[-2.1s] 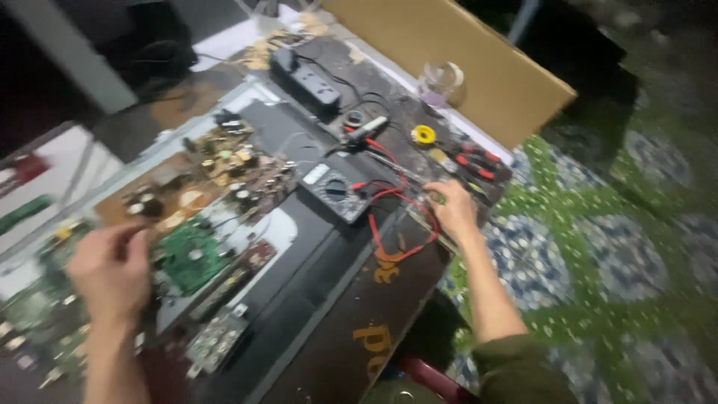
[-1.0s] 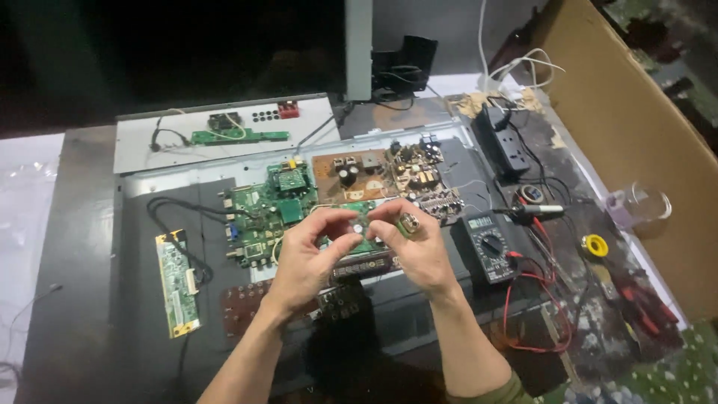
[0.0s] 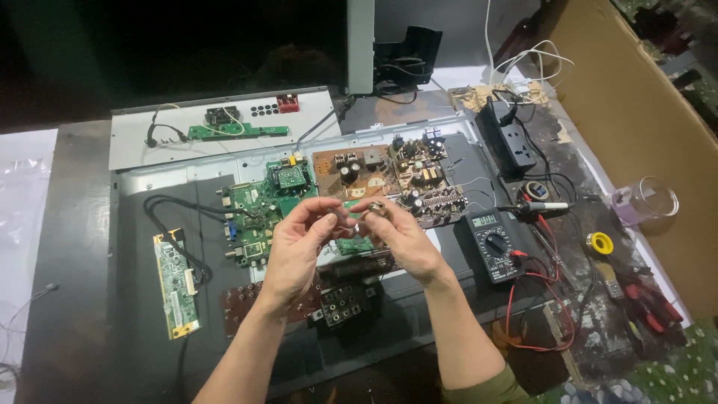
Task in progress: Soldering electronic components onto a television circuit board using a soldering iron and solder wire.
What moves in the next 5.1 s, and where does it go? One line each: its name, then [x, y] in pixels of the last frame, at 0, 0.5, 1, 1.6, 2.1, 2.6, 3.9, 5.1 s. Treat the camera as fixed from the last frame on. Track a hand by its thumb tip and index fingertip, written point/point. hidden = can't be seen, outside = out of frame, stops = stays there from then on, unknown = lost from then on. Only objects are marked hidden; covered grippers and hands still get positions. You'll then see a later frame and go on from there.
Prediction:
green lighter: [376, 214] [366, 222] [361, 223] hidden hidden hidden [355, 220] [357, 222]
thin white wire: [340, 215] [339, 215] [342, 216] [331, 206] [328, 204] [324, 203] [334, 212] [335, 213]
left hand: [334, 216]/[339, 202] [340, 220]/[342, 207] [340, 221]/[342, 211] [349, 224]/[353, 214] [346, 221]/[347, 211] [339, 219]/[341, 209] [331, 215]/[333, 208] [334, 217]/[334, 207]
right hand: [370, 215]/[352, 212] [372, 210]/[346, 215] [361, 215]/[351, 218] [348, 212]/[345, 230] [349, 204]/[330, 218] [344, 205]/[332, 218] [361, 199]/[343, 212] [363, 199]/[345, 201]

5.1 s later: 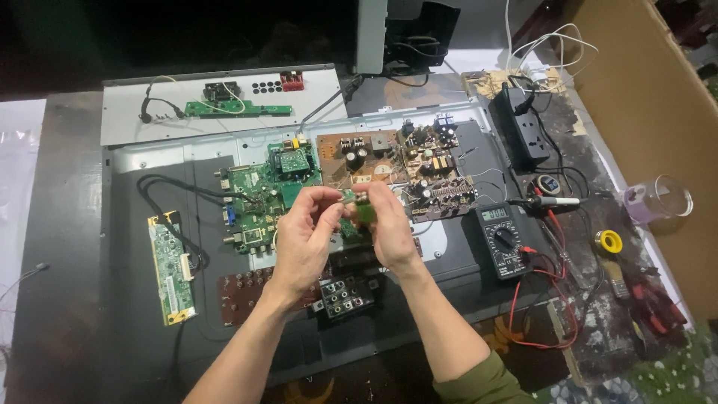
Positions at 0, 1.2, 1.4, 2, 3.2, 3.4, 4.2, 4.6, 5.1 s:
green lighter: [365, 210] [361, 211] [361, 211] [359, 209] [401, 203] [496, 218] [588, 255] stops
thin white wire: [343, 201] [340, 199] [339, 199] [339, 198] [344, 194] [343, 194] [347, 195] [356, 192] [356, 174]
left hand: [342, 205]/[342, 194] [342, 204]/[341, 192] [338, 202]/[339, 192] [336, 199]/[339, 193] [331, 199]/[336, 189] [333, 200]/[331, 188] [351, 210]/[351, 201] [358, 198]/[360, 193] [348, 177]/[343, 173]
right hand: [372, 186]/[353, 187] [365, 189]/[354, 187] [365, 189]/[353, 187] [366, 189]/[354, 186] [417, 178]/[398, 173] [505, 203]/[502, 193] [427, 229]/[415, 229] [358, 194]/[353, 195] [367, 167]/[366, 154]

